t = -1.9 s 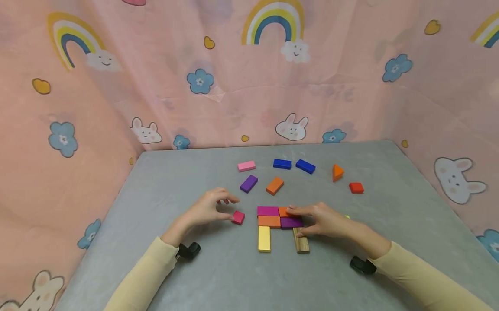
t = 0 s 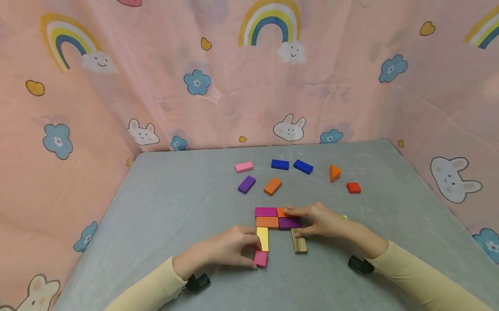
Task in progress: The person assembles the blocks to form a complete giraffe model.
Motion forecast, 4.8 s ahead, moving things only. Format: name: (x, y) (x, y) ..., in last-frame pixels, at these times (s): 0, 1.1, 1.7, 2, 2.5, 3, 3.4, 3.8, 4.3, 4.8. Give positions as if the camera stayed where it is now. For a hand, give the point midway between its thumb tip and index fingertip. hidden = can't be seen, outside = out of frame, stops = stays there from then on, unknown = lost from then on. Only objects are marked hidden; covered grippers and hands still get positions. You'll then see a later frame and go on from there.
left hand: (265, 258) (266, 261) (267, 260) (267, 259) (268, 259) (275, 227) (274, 231) stops

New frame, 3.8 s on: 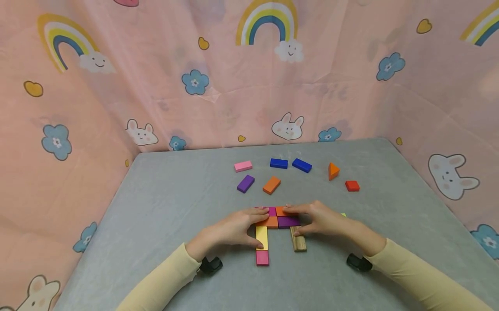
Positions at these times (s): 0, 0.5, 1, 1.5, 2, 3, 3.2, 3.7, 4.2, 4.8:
lime green square block: (343, 215) (343, 215) (343, 215) (343, 215) (342, 221) (311, 235) (307, 240) (302, 252) (304, 257) (307, 259)

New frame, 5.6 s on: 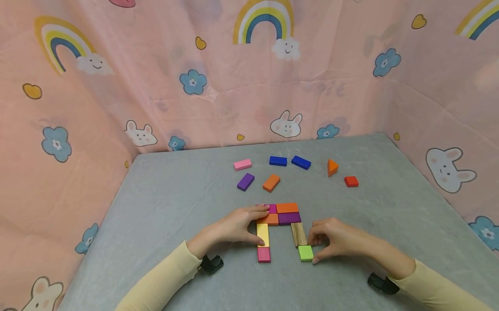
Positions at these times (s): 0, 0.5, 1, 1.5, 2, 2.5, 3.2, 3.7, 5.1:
blue rectangular block: (301, 162) (301, 162) (301, 162) (301, 162) (301, 162) (301, 162) (300, 162) (299, 165) (306, 171)
right hand: (317, 252) (317, 252) (317, 252) (316, 252) (311, 197) (307, 161) (307, 163) (306, 163) (311, 171)

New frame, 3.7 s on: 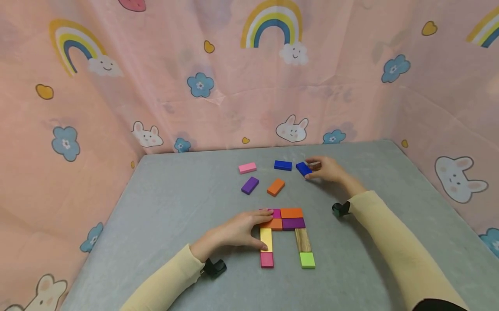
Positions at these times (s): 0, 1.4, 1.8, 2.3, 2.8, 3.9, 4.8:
blue rectangular block: (304, 169) (312, 176) (318, 189) (316, 203) (314, 211) (311, 215) (311, 215)
right hand: (311, 168) (316, 176) (322, 189) (321, 203) (318, 212) stops

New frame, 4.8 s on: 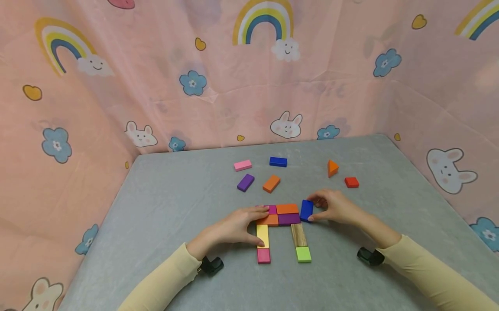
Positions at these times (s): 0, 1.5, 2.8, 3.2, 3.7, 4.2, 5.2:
orange rectangular block: (271, 183) (271, 183) (271, 185) (271, 185) (274, 183) (297, 182) (308, 192)
right hand: (315, 210) (284, 174) (279, 182) (278, 184) (282, 182) (304, 182) (316, 191)

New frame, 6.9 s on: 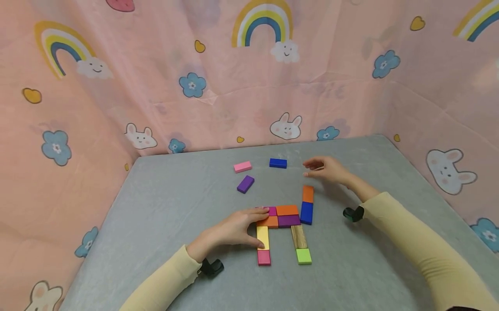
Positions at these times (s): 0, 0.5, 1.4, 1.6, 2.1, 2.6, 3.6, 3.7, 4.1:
blue rectangular block: (278, 162) (278, 162) (278, 163) (278, 163) (274, 168) (274, 168) (279, 165) (283, 166) (299, 171)
right hand: (310, 170) (290, 158) (288, 161) (288, 163) (286, 170) (283, 162) (287, 164) (291, 163) (307, 169)

